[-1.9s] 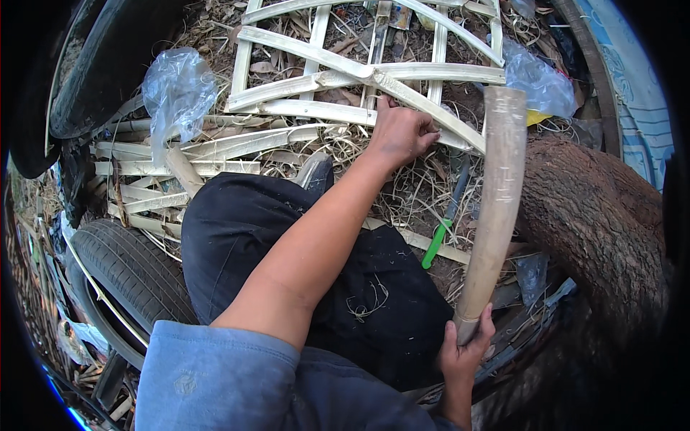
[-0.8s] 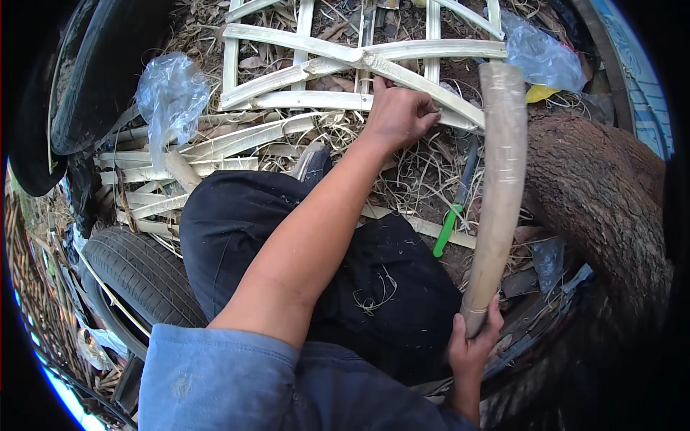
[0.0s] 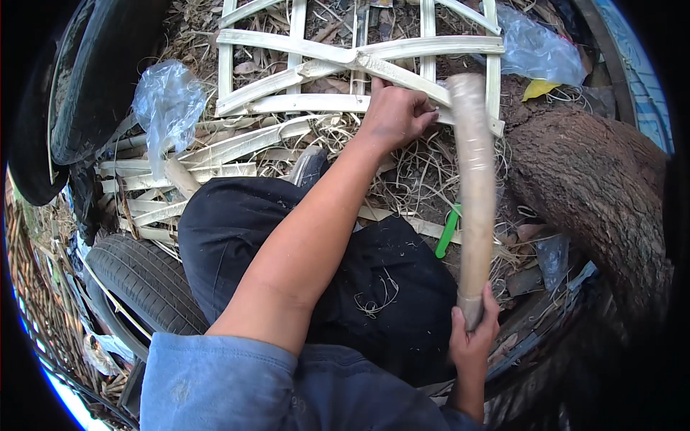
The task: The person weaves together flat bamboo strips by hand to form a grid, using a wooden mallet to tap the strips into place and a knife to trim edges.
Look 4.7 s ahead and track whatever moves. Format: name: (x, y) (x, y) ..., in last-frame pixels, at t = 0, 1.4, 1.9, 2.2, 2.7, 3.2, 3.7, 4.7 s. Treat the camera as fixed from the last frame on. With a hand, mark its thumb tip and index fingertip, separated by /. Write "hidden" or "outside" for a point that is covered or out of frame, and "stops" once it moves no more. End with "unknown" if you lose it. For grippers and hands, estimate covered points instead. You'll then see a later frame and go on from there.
thick bamboo stick mallet: (478, 200) (516, 201) (477, 203) (505, 205) (470, 210) (469, 211) (474, 209) (462, 212)
right hand: (455, 308)/(487, 284) (451, 316)/(483, 292) (449, 322)/(484, 296) (455, 329)/(491, 307) (455, 315)/(485, 285) (462, 318)/(492, 287) (461, 322)/(490, 291) (455, 313)/(482, 286)

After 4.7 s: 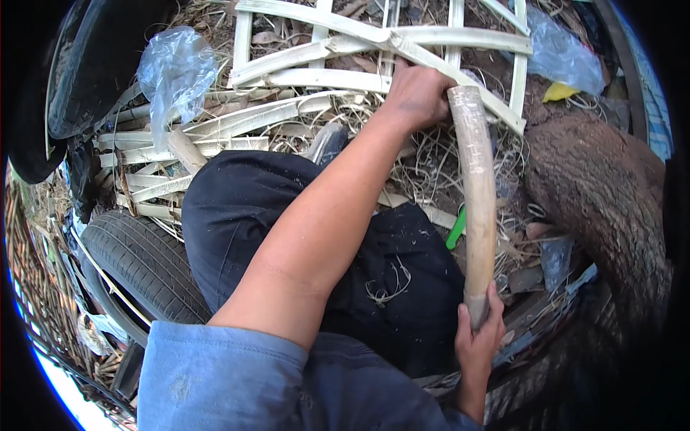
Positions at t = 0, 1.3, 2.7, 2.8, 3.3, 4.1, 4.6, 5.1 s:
thick bamboo stick mallet: (480, 205) (524, 218) (503, 200) (505, 196) (504, 199) (519, 200) (558, 197) (503, 198)
left hand: (458, 101)/(457, 95) (447, 109)/(430, 82) (458, 124)/(434, 98) (458, 123)/(433, 98) (457, 123)/(428, 97) (462, 121)/(434, 97) stops
right hand: (465, 307)/(494, 282) (473, 312)/(517, 289) (487, 300)/(521, 275) (485, 305)/(521, 279) (489, 309)/(523, 282) (491, 308)/(528, 283) (493, 324)/(534, 306) (484, 312)/(523, 290)

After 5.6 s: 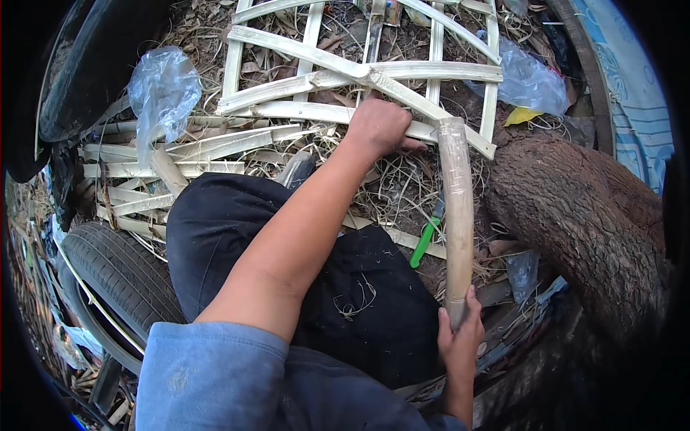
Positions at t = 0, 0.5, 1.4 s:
thick bamboo stick mallet: (459, 221) (473, 219) (455, 225)

